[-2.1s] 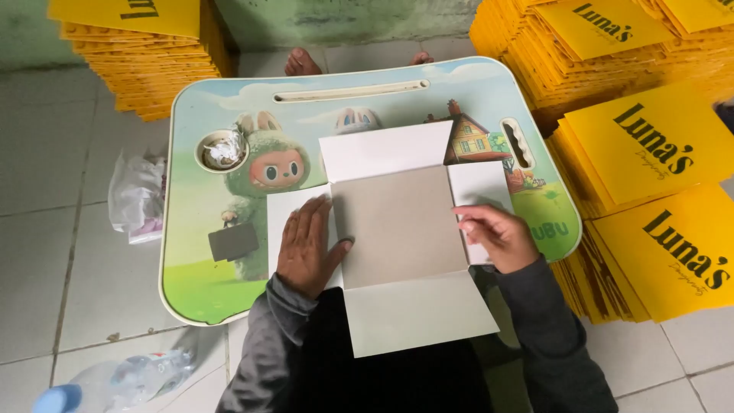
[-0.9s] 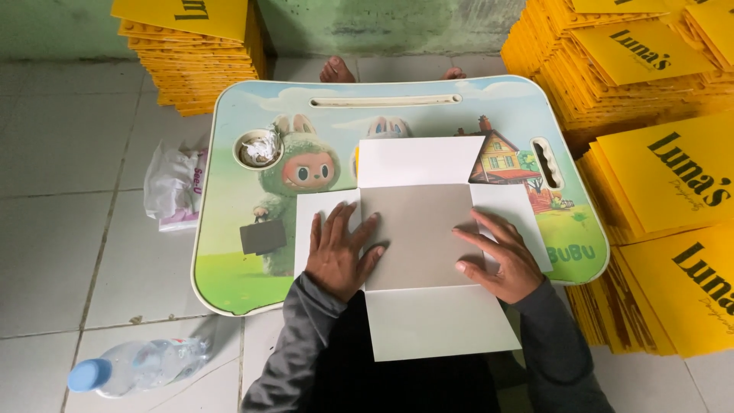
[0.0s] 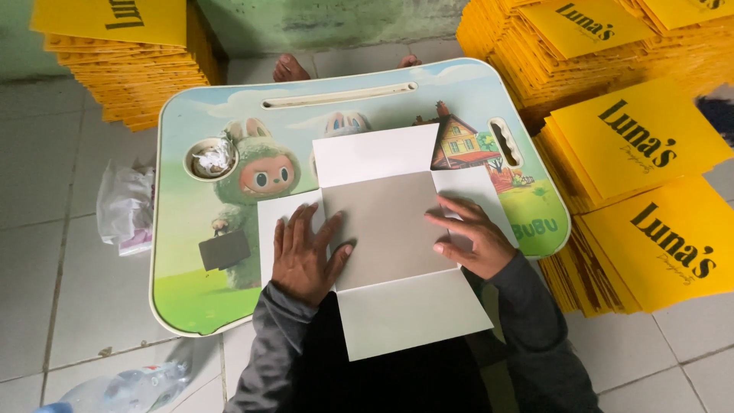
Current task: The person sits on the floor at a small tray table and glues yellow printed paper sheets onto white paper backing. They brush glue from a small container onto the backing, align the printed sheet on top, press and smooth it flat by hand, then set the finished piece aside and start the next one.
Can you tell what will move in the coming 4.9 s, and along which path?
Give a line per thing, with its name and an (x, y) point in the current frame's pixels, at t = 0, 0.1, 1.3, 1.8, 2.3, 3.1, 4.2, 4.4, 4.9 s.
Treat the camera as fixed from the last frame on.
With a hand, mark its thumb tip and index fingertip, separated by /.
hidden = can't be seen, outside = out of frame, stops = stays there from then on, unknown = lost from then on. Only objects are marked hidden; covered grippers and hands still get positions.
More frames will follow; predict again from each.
left hand: (353, 247)/(341, 217) (353, 247)/(341, 217) (353, 247)/(339, 216) (376, 248)/(383, 217) (420, 239)/(419, 206) (418, 239)/(444, 214) stops
right hand: (435, 249)/(424, 219) (438, 248)/(425, 219) (438, 248)/(426, 218) (436, 249)/(422, 218) (518, 251)/(522, 238) (533, 367)/(539, 365) (556, 367)/(560, 357) (547, 349)/(542, 351) (552, 347)/(558, 346)

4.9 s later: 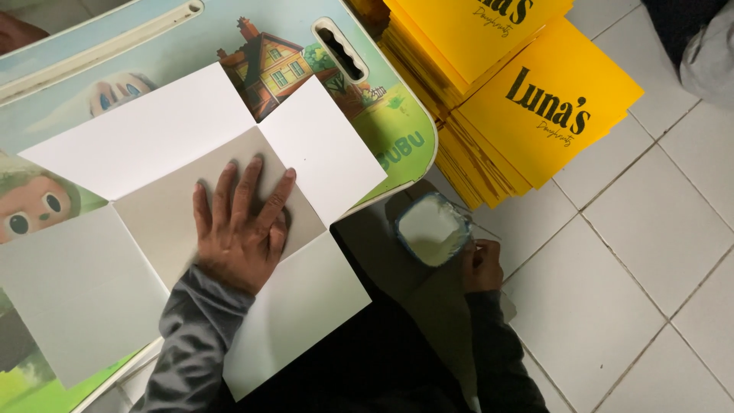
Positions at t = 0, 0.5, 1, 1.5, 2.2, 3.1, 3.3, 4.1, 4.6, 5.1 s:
right hand: (472, 249)/(477, 246) (479, 247)/(482, 230) (477, 242)/(478, 226) (487, 243)/(485, 237) (485, 248)/(481, 240) (489, 246)/(471, 226) (491, 247)/(474, 223) (484, 252)/(467, 222) (485, 247)/(457, 229) (470, 233)/(483, 249)

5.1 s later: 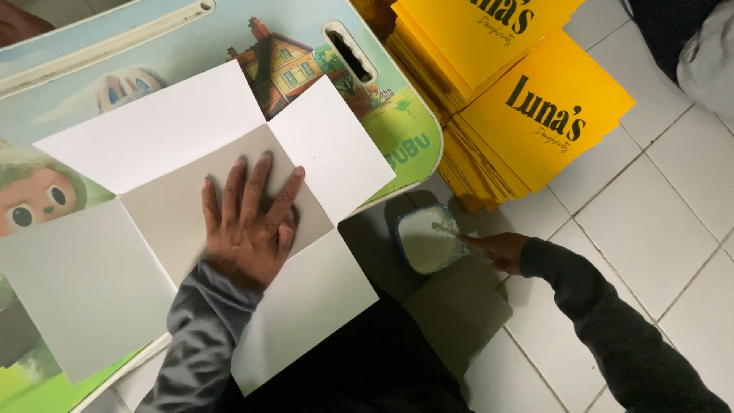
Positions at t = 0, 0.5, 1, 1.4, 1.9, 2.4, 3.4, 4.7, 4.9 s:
thin glue brush: (458, 235) (460, 237) (465, 241) (468, 245) (468, 250) (517, 250) (437, 234) (444, 249) (490, 219)
left hand: (282, 213)/(304, 170) (282, 214)/(303, 172) (300, 214)/(289, 172) (463, 332)/(460, 316) (445, 255)/(455, 252) (444, 257)/(450, 254) (320, 365)/(325, 321) (315, 225)/(302, 177) (322, 220)/(312, 176)
right hand: (469, 237)/(482, 252) (484, 255)/(460, 234) (490, 255)/(475, 235) (484, 262)/(482, 256) (479, 258)/(476, 260) (529, 258)/(528, 250) (438, 236)/(437, 229) (454, 250)/(452, 247) (529, 210)/(518, 217)

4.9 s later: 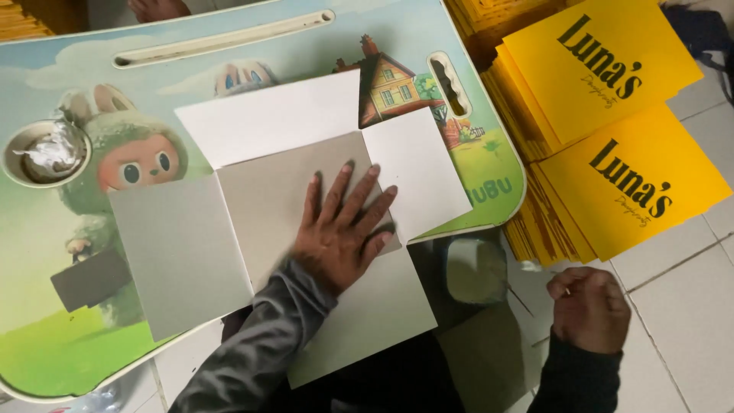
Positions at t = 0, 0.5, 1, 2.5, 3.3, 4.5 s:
white flapped paper sheet with grey board centre: (310, 212) (292, 237) stops
thin glue brush: (550, 273) (417, 175) (399, 153) (398, 137) (417, 132) (413, 133)
left hand: (390, 234)/(392, 189) (373, 257)/(375, 212) (373, 252)/(368, 203) stops
right hand: (596, 275)/(583, 278) (463, 167)/(449, 169) (427, 138)/(421, 144) (402, 134)/(399, 134) (422, 132)/(422, 129) (420, 131)/(417, 130)

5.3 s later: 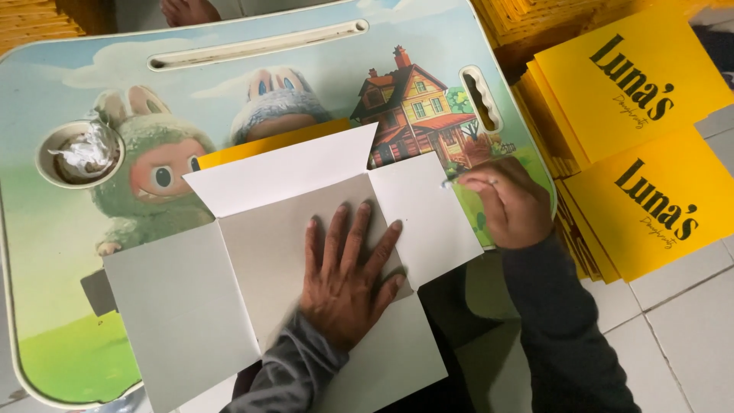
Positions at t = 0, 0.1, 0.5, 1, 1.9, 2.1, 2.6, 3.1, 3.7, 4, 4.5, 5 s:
white flapped paper sheet with grey board centre: (317, 259) (317, 259) (316, 257) (315, 258) (313, 251) (314, 243) (318, 238) (317, 239) stops
thin glue brush: (468, 181) (460, 165) (488, 227) (458, 171) (582, 268) (527, 295) (493, 287) (494, 300) (554, 284) (510, 236) (504, 233) (489, 209)
left hand: (402, 274)/(397, 223) (403, 275)/(396, 224) (402, 272)/(398, 223) (401, 274)/(397, 222) (412, 295)/(394, 220) stops
right hand: (480, 184)/(467, 182) (467, 166)/(456, 163) (508, 238)/(488, 229) (467, 178)/(452, 173) (598, 273)/(597, 266) (529, 303)/(529, 291) (490, 288)/(488, 281) (498, 298)/(495, 301) (580, 286)/(573, 286) (517, 239)/(520, 237) (512, 235)/(512, 233) (498, 212)/(498, 209)

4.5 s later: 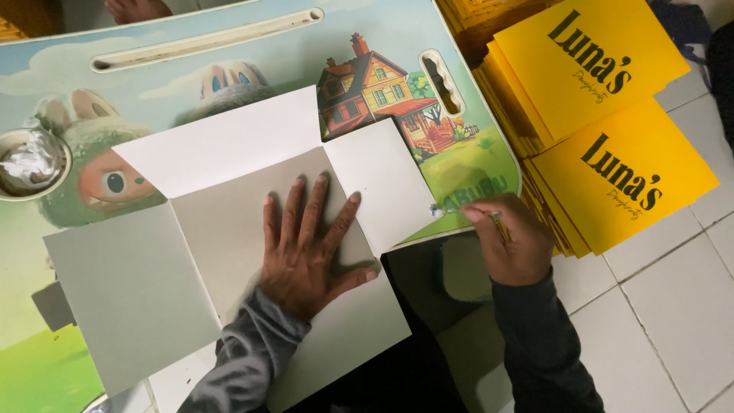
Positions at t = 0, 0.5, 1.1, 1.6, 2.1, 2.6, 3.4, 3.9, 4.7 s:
thin glue brush: (464, 210) (449, 188) (430, 240) (414, 244) (402, 253) (412, 242) (452, 183) stops
left hand: (380, 276)/(358, 198) (380, 276)/(359, 199) (379, 277)/(357, 198) (379, 278)/(358, 199) (379, 280)/(357, 198) (377, 278)/(355, 197) (371, 265)/(332, 190) stops
right hand: (472, 212)/(472, 210) (458, 190)/(457, 187) (443, 246)/(433, 239) (427, 254)/(418, 250) (415, 265)/(405, 259) (426, 249)/(419, 243) (493, 173)/(475, 177) (490, 172)/(475, 174) (476, 178)/(472, 185)

